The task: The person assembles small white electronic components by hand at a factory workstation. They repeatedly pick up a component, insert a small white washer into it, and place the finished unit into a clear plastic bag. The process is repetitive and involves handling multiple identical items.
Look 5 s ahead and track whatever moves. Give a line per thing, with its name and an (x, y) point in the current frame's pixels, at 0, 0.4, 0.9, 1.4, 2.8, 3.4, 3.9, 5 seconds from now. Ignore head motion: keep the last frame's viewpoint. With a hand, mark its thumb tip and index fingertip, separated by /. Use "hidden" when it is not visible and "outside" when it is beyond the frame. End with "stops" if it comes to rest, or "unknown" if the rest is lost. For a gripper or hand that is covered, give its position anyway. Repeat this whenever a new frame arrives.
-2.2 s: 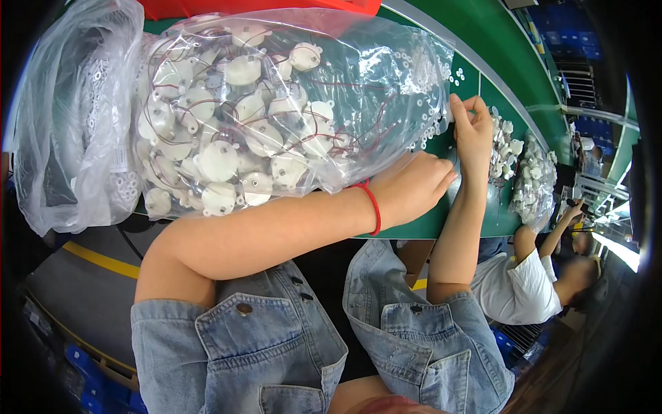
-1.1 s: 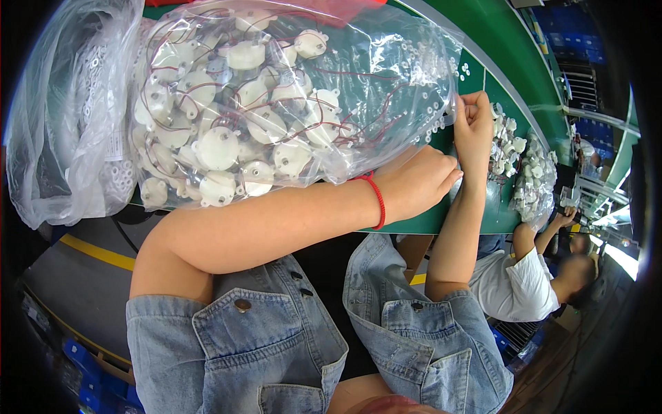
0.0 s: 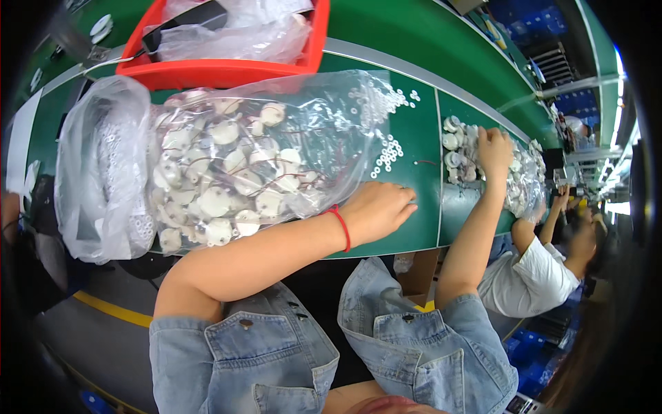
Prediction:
white round motor with red wires: (273, 113) (273, 113) (305, 114) (460, 177) (407, 135) (409, 134) (410, 134) (458, 128)
left hand: (412, 208)/(407, 200) (405, 208)/(413, 196) (403, 208)/(409, 201) (415, 215)/(416, 206) (416, 189)/(402, 190) (415, 191)/(398, 192) (416, 191)/(400, 193) (415, 198)/(418, 171)
right hand: (480, 128)/(488, 134) (327, 139)/(308, 123) (302, 136)/(298, 106) (453, 185)/(445, 160) (408, 133)/(410, 127) (404, 134)/(407, 124) (404, 134)/(408, 125) (461, 124)/(459, 123)

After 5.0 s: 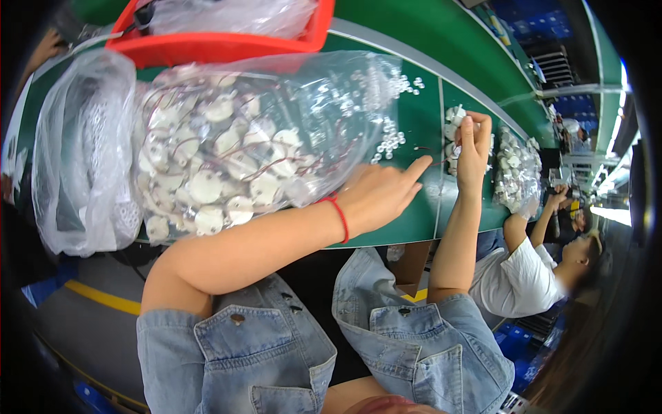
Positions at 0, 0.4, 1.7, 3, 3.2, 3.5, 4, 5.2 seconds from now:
white round motor with red wires: hidden hidden hidden (320, 144) (355, 139) (464, 143) (458, 172) (427, 151)
left hand: (415, 188)/(420, 161) (409, 200)/(423, 162) (396, 209)/(397, 203) (396, 211)/(402, 206) (404, 203)/(409, 197) (402, 205)/(399, 199) (430, 226)/(440, 189) (408, 196)/(398, 191)
right hand: (465, 117)/(463, 116) (487, 130)/(489, 131) (323, 147)/(313, 125) (328, 164)/(314, 125) (352, 158)/(346, 117) (458, 155)/(478, 118) (456, 182)/(458, 157) (431, 151)/(428, 141)

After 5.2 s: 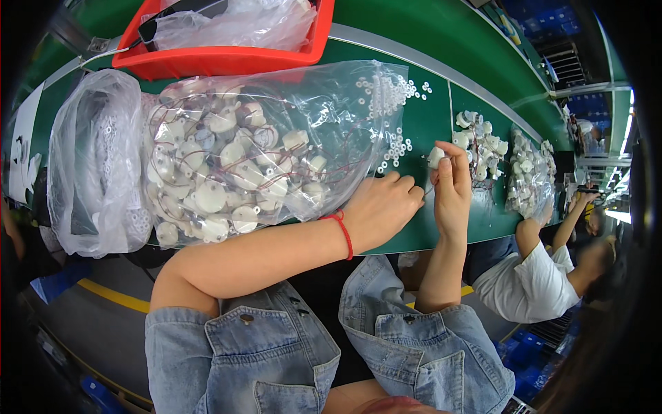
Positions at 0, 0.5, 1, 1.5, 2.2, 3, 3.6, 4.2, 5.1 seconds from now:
white round motor with red wires: (437, 158) (427, 141) (421, 140) (420, 141) (419, 141) (439, 138) hidden hidden hidden
left hand: (416, 204)/(407, 200) (420, 197)/(413, 196) (422, 199)/(415, 195) (423, 200)/(417, 196) (423, 203)/(415, 199) (425, 205)/(421, 196) (416, 213)/(413, 204) (412, 221)/(414, 212) (435, 236)/(445, 185)
right hand: (441, 159)/(437, 148) (429, 134)/(430, 137) (423, 139)/(428, 133) (422, 141)/(426, 132) (420, 148)/(428, 139) (445, 141)/(451, 134) (493, 129)/(501, 123) (324, 185)/(308, 162) (469, 195)/(460, 182)

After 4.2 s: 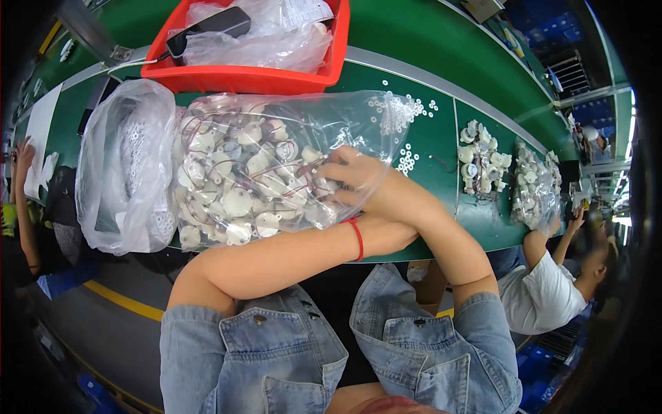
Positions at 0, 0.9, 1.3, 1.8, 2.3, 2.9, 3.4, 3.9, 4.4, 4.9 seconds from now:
white round motor with red wires: hidden (466, 208) (448, 193) (465, 180) (443, 160) (426, 154) stops
left hand: (419, 230)/(421, 223) (441, 243)/(449, 195) (441, 230)/(448, 222) (437, 246)/(446, 237) (434, 237)/(432, 231) (435, 221)/(431, 217) (437, 217)/(432, 212) (438, 217)/(432, 214) (439, 216)/(431, 214) (440, 206)/(433, 206)
right hand: (337, 197)/(322, 175) (471, 203)/(463, 191) (450, 197)/(442, 178) (468, 190)/(453, 169) (450, 164)/(448, 156) (430, 149)/(435, 153) (429, 144)/(437, 158) (428, 145)/(436, 158) (423, 146)/(436, 154) (417, 147)/(431, 149)

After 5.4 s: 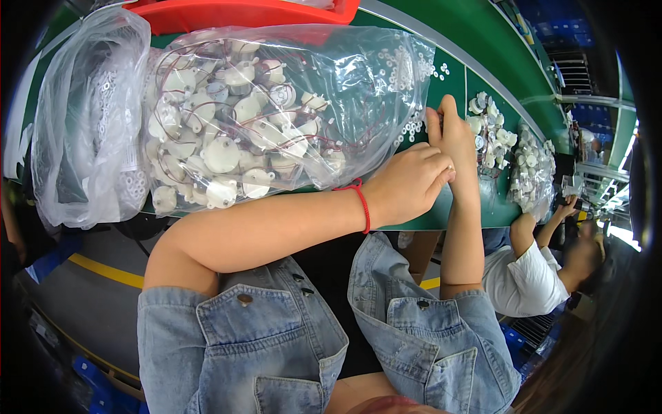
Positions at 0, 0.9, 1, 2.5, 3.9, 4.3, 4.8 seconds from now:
white round motor with red wires: (434, 119) (432, 108) (431, 107) (430, 106) hidden hidden hidden
left hand: (449, 173)/(444, 176) (452, 176)/(446, 173) (453, 176)/(447, 173) (454, 174)/(450, 170) (423, 212)/(423, 208) (416, 214)/(417, 210) (432, 204)/(432, 199)
right hand: (427, 110)/(442, 113) (433, 96)/(438, 105) (433, 95)/(438, 104) (427, 106)/(439, 99) (455, 104)/(451, 92) (328, 123)/(313, 95) (447, 140)/(447, 99)

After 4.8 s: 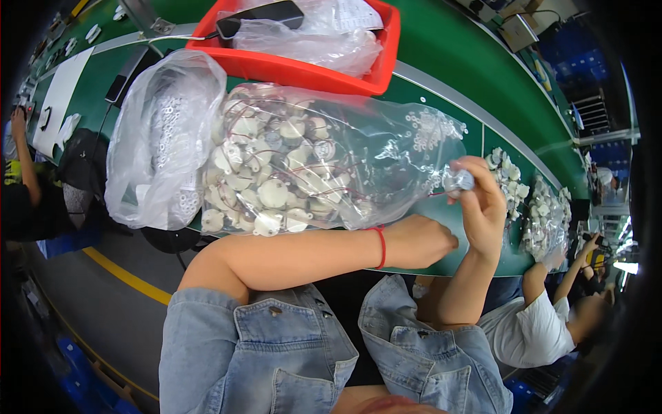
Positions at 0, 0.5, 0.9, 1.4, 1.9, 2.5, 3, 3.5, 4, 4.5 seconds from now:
white round motor with red wires: (458, 181) (464, 217) (454, 209) (448, 190) (450, 185) (451, 179) (450, 178) (461, 182) (521, 179) hidden
left hand: (445, 251)/(446, 247) (460, 263)/(468, 250) (455, 249)/(451, 245) (458, 250)/(464, 240) (463, 242)/(467, 229) (460, 246)/(466, 231) (463, 247)/(466, 234) (462, 252)/(481, 226) (440, 256)/(461, 242) (435, 258)/(446, 252)
right hand: (458, 193)/(460, 158) (466, 222)/(469, 204) (461, 207)/(461, 199) (449, 189)/(454, 186) (449, 183)/(457, 177) (448, 185)/(454, 175) (450, 184)/(459, 177) (465, 187)/(470, 178) (516, 178)/(525, 174) (506, 179)/(502, 159)

